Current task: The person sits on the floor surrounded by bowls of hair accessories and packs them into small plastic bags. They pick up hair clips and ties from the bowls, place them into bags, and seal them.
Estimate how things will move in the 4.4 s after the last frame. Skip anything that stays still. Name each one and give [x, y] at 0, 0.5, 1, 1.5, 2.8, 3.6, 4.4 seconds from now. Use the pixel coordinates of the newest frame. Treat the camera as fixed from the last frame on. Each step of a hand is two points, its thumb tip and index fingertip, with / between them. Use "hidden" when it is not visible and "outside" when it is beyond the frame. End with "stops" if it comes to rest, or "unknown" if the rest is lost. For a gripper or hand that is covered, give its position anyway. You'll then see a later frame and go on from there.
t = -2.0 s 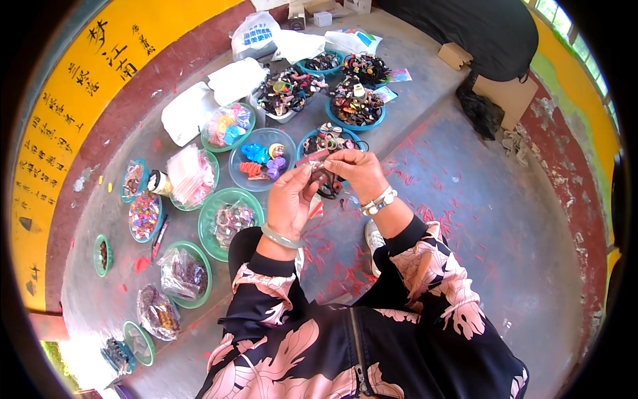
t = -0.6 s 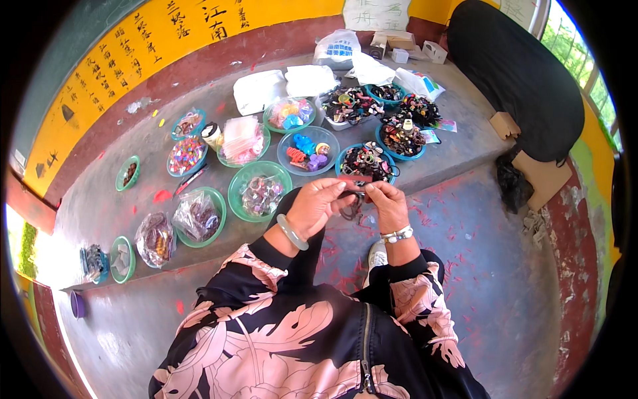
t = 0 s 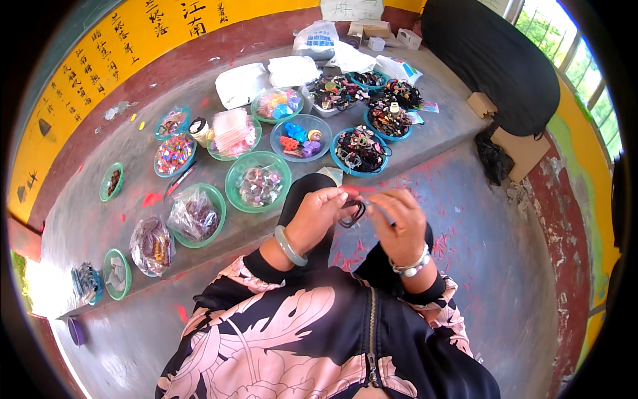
small clear bag with dark hair tie: [352, 210] [355, 208] hidden hidden [370, 216] [367, 223] [370, 227]
left hand: [343, 196]/[355, 196] [350, 211]/[359, 212] [352, 219]/[358, 206] [349, 221]/[363, 206] [359, 211]/[367, 211] stops
right hand: [375, 208]/[375, 198] [366, 216]/[364, 207] [365, 212]/[365, 202] [365, 218]/[366, 208] [394, 207]/[392, 203] [455, 252]/[453, 247] [444, 226]/[436, 221]

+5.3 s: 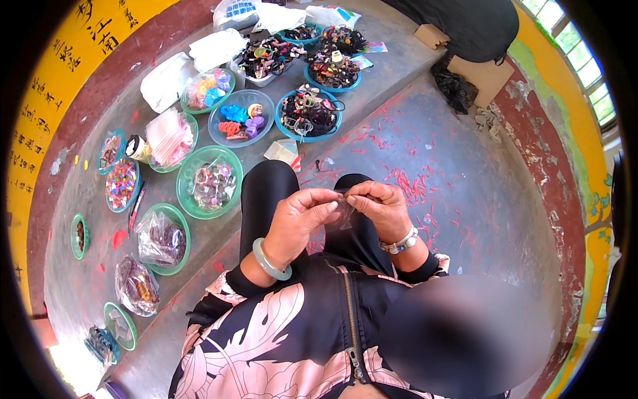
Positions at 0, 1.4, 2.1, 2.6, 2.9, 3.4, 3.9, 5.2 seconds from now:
small clear bag with dark hair tie: [339, 212] [337, 218] [336, 213] [336, 214] [340, 210] [340, 217] [338, 222] [330, 201]
left hand: [327, 202]/[336, 197] [323, 200]/[329, 199] [327, 204]/[330, 201] [320, 203]/[328, 201] [316, 198]/[323, 187] [331, 219]/[333, 210] [321, 203]/[325, 205] [307, 186]/[317, 188]
right hand: [351, 201]/[349, 196] [354, 202]/[345, 196] [339, 207]/[340, 203] [349, 204]/[347, 202] [355, 200]/[356, 197] [346, 214]/[349, 208] [355, 193]/[347, 195] [355, 190]/[350, 191]

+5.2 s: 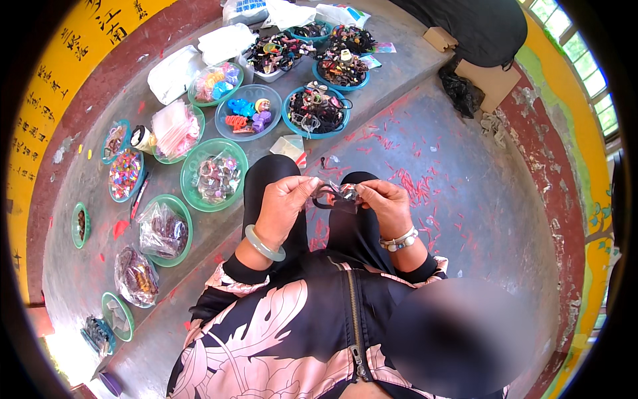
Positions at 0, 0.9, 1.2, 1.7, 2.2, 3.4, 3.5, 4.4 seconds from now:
small clear bag with dark hair tie: [336, 197] [327, 186] [327, 186] [330, 201] [286, 180] [209, 166] [215, 161] [215, 161]
left hand: [314, 180]/[324, 183] [300, 174]/[309, 177] [298, 172]/[309, 178] [309, 185]/[319, 189] [266, 194]/[289, 195] [208, 168]/[211, 168] [205, 171]/[208, 172] [263, 146]/[266, 157]
right hand: [362, 186]/[356, 187] [354, 194]/[351, 200] [356, 195]/[350, 197] [352, 194]/[345, 191] [315, 203]/[304, 191] [302, 201]/[295, 193] [302, 202]/[296, 194] [301, 219]/[320, 213]

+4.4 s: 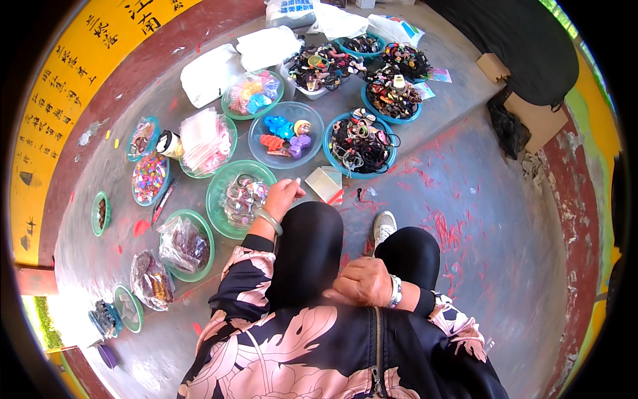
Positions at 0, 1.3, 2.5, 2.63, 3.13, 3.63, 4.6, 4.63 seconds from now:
stack of clear bags with red tops: [325, 185] [329, 185] [341, 187] [341, 186] [341, 189] [339, 186] [343, 189] [337, 189]
single clear bag with red strip: hidden hidden hidden hidden [342, 174] [339, 177] [372, 150] [376, 145]
left hand: [298, 180]/[300, 191] [320, 187]/[320, 180] [335, 173]/[341, 168] [335, 171]/[341, 167] [334, 173]/[341, 167] [327, 168]/[338, 165] [330, 175]/[337, 173] [327, 174]/[335, 172]
right hand: [328, 292]/[349, 288] [332, 271]/[353, 273] [361, 161]/[359, 160] [362, 161]/[361, 158] [358, 166]/[361, 162] [363, 159]/[361, 157] [394, 144]/[393, 142] [398, 143]/[397, 141]

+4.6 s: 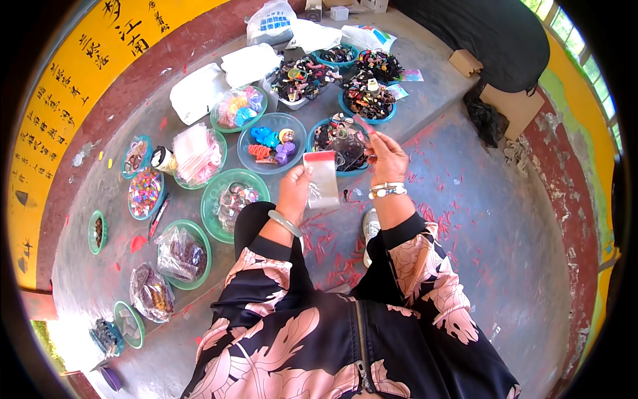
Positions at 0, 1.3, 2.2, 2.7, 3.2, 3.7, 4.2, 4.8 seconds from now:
single clear bag with red strip: [353, 140] [334, 151] [325, 155] [327, 155] [325, 153] [336, 156] [332, 156] [330, 153]
left hand: [312, 170]/[319, 168] [309, 146]/[313, 144] [317, 162]/[323, 162] [321, 165]/[326, 166] [320, 166]/[316, 163] [333, 171]/[326, 155] [323, 167]/[325, 168] [323, 164]/[325, 164]
right hand: [373, 135]/[372, 134] [355, 146]/[353, 147] [335, 163]/[335, 164] [336, 165]/[335, 162] [330, 162]/[331, 163] [343, 155]/[338, 160] [340, 167]/[339, 169] [339, 165]/[340, 165]

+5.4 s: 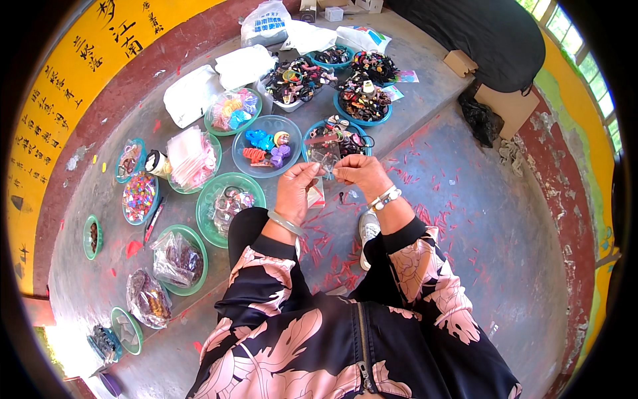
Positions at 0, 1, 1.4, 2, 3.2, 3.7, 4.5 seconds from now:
single clear bag with red strip: [324, 153] [324, 159] [334, 168] [329, 170] [301, 183] [311, 180] [273, 150]
left hand: [315, 166]/[318, 165] [319, 172]/[325, 173] [328, 176]/[335, 176] [328, 177]/[330, 179] [332, 185]/[335, 176] [312, 174]/[320, 175] [274, 153]/[280, 150]
right hand: [335, 170]/[337, 170] [338, 163]/[345, 159] [340, 168]/[338, 167] [338, 171]/[334, 165] [341, 184]/[334, 178] [324, 193]/[310, 165] [364, 134]/[359, 129]

